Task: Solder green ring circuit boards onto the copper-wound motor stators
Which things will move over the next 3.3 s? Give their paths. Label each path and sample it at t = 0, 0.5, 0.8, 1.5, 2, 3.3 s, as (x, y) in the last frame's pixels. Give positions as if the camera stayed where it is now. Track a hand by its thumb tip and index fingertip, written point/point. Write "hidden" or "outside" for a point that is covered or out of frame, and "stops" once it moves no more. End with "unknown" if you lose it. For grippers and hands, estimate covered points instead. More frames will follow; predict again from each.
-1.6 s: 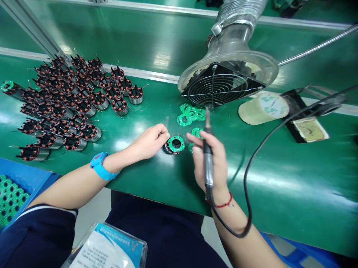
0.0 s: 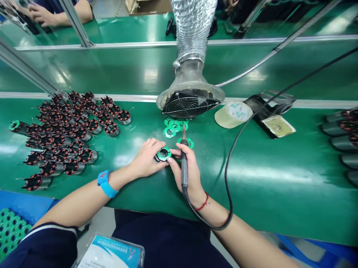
soldering iron: (184, 159) (181, 158) (180, 157) (251, 143) (263, 142) (210, 176)
motor stator with green ring board: (163, 155) (167, 150) (167, 150) (152, 117) (152, 79) (132, 85)
bare copper-wound motor stator: (125, 117) (125, 117) (125, 117) (125, 117) (125, 117) (159, 155)
left hand: (167, 162)/(169, 150) (164, 164)/(165, 148) (163, 163)/(168, 144) (154, 126)/(150, 110) (145, 88)/(140, 76) (159, 160)/(166, 149)
right hand: (168, 159)/(176, 145) (165, 158)/(173, 144) (165, 157)/(171, 144) (236, 132)/(238, 124) (250, 133)/(247, 123) (192, 165)/(188, 153)

